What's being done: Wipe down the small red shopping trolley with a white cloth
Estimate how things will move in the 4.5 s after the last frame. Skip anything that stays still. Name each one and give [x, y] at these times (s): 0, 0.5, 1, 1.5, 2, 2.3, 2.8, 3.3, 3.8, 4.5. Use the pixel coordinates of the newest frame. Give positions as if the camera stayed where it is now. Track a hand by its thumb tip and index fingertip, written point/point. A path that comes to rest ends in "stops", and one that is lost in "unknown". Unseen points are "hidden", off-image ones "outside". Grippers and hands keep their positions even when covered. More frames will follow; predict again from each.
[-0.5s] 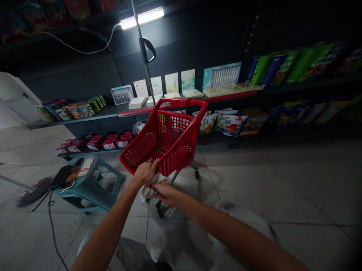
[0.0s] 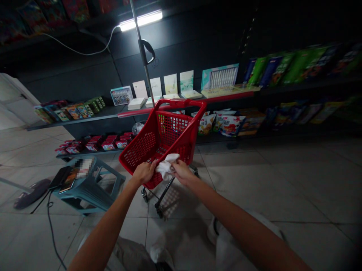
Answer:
small red shopping trolley: [162, 145] [162, 145] [162, 144] [163, 143] [162, 142] [162, 142] [165, 146] [166, 146] [169, 148] [165, 146]
white cloth: [167, 166] [194, 144] [190, 143] [185, 153] [154, 182] [156, 183] [197, 152] [191, 145] [183, 137] [183, 130]
left hand: [155, 162]/[153, 171] [155, 162]/[151, 173] [155, 161]/[150, 173] [155, 159]/[152, 170] [156, 159]/[152, 170] [156, 159]/[151, 171] [150, 161]/[144, 174] [153, 166]/[143, 174] [147, 163]/[139, 174] [130, 156]/[130, 162]
right hand: [167, 163]/[168, 160] [189, 146]/[194, 141] [184, 147]/[185, 142] [178, 157]/[181, 152] [149, 185]/[150, 177] [155, 184]/[154, 178] [191, 152]/[191, 150] unknown

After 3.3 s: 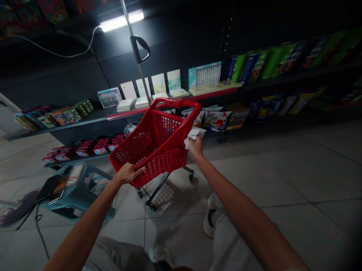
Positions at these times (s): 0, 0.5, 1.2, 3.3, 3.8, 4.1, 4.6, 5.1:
small red shopping trolley: [156, 146] [158, 148] [155, 146] [142, 155] stops
white cloth: [180, 144] [171, 136] [170, 130] [166, 110] [166, 111] [167, 112] [168, 113] [164, 134]
left hand: [144, 167]/[134, 176] [138, 165]/[130, 177] [121, 159]/[121, 166] [140, 153]/[139, 159] [137, 151]/[136, 158] [135, 150]/[134, 156] [132, 150]/[130, 159] [133, 148]/[131, 159]

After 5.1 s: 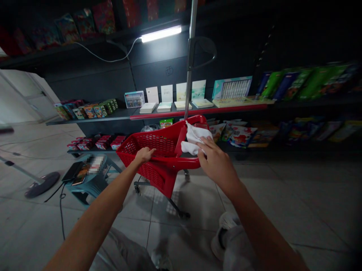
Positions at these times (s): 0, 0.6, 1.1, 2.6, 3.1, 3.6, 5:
small red shopping trolley: [161, 154] [165, 151] [167, 149] [169, 148] [170, 148] [170, 147] [175, 149]
white cloth: [195, 139] [203, 141] [195, 143] [188, 169] hidden hidden [227, 153]
left hand: [156, 148]/[151, 157] [159, 145]/[156, 155] [163, 144]/[159, 152] [174, 143]/[168, 151] [175, 144]/[169, 150] [176, 143]/[170, 150] [170, 147]/[167, 155]
right hand: [199, 150]/[193, 143] [205, 159]/[202, 147] [200, 158]/[194, 150] [187, 171]/[188, 167] unknown

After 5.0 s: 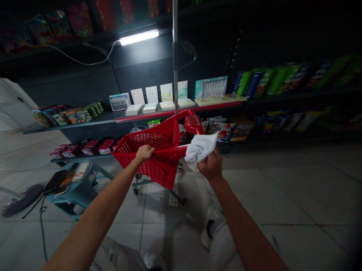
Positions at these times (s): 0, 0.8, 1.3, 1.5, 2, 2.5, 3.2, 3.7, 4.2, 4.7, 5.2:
small red shopping trolley: [159, 150] [152, 152] [147, 151] [144, 148] [143, 145] [142, 150] [139, 149] [141, 148] [145, 148] [149, 151] [153, 150]
white cloth: [200, 149] [177, 134] [169, 136] [164, 137] [173, 129] [170, 136] [155, 149] [168, 142] [164, 118] [151, 116] [152, 139]
left hand: [154, 148]/[151, 156] [135, 149]/[140, 151] [138, 147]/[140, 145] [158, 151]/[157, 149] [156, 153]/[150, 156] [129, 158]/[131, 160] [114, 141]/[117, 139] [144, 146]/[141, 154] [141, 150]/[137, 159] [140, 150]/[136, 160] [134, 149]/[137, 156]
right hand: [200, 155]/[197, 143] [179, 143]/[174, 133] [163, 145]/[161, 135] [161, 149]/[158, 137] [173, 141]/[170, 132] [178, 142]/[169, 131] [157, 151]/[153, 147] [169, 135]/[169, 134] [172, 126]/[164, 120] [151, 129]/[143, 122] [156, 149]/[149, 150]

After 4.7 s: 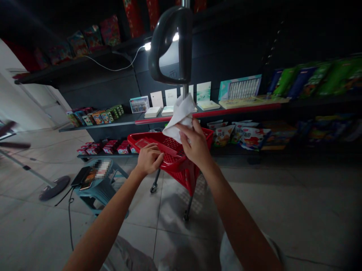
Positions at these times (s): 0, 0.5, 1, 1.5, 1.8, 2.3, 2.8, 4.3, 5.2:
small red shopping trolley: [174, 155] [178, 155] [181, 148] [179, 152] [175, 152] [172, 150] [171, 151] [186, 151] [193, 150]
white cloth: [181, 119] [178, 142] [171, 159] [174, 145] [171, 143] [172, 143] [173, 147] hidden [177, 179]
left hand: [164, 154]/[159, 164] [158, 152]/[160, 160] [153, 153]/[156, 159] [134, 148]/[139, 145] [160, 163]/[163, 158] [162, 147]/[157, 144] [165, 154]/[156, 154] [186, 152]/[175, 155] [190, 153]/[179, 154]
right hand: [181, 133]/[171, 125] [182, 154]/[173, 154] [173, 175]/[163, 176] [180, 163]/[170, 158] [175, 157]/[169, 146] [172, 154]/[165, 144] [174, 157]/[166, 148] unknown

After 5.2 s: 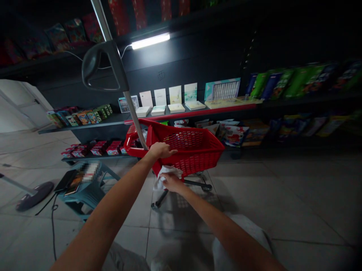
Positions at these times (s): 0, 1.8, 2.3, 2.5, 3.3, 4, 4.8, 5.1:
small red shopping trolley: [180, 148] [173, 151] [173, 151] [173, 151] [173, 151] [172, 152] [173, 152] [168, 151]
white cloth: [166, 177] [168, 182] [154, 181] [156, 187] [194, 165] [169, 148] [190, 151] [191, 154]
left hand: [178, 151]/[167, 153] [171, 152]/[161, 154] [170, 153]/[161, 154] [170, 153]/[161, 154] [170, 153]/[161, 154] [167, 152]/[160, 155] [164, 160]/[161, 154] [157, 158]/[152, 154]
right hand: [165, 181]/[160, 177] [162, 178]/[165, 178] [151, 181]/[152, 177] [152, 187]/[152, 183] [191, 164]/[195, 161] [170, 158]/[166, 153] [193, 155]/[190, 152] [195, 156]/[192, 152]

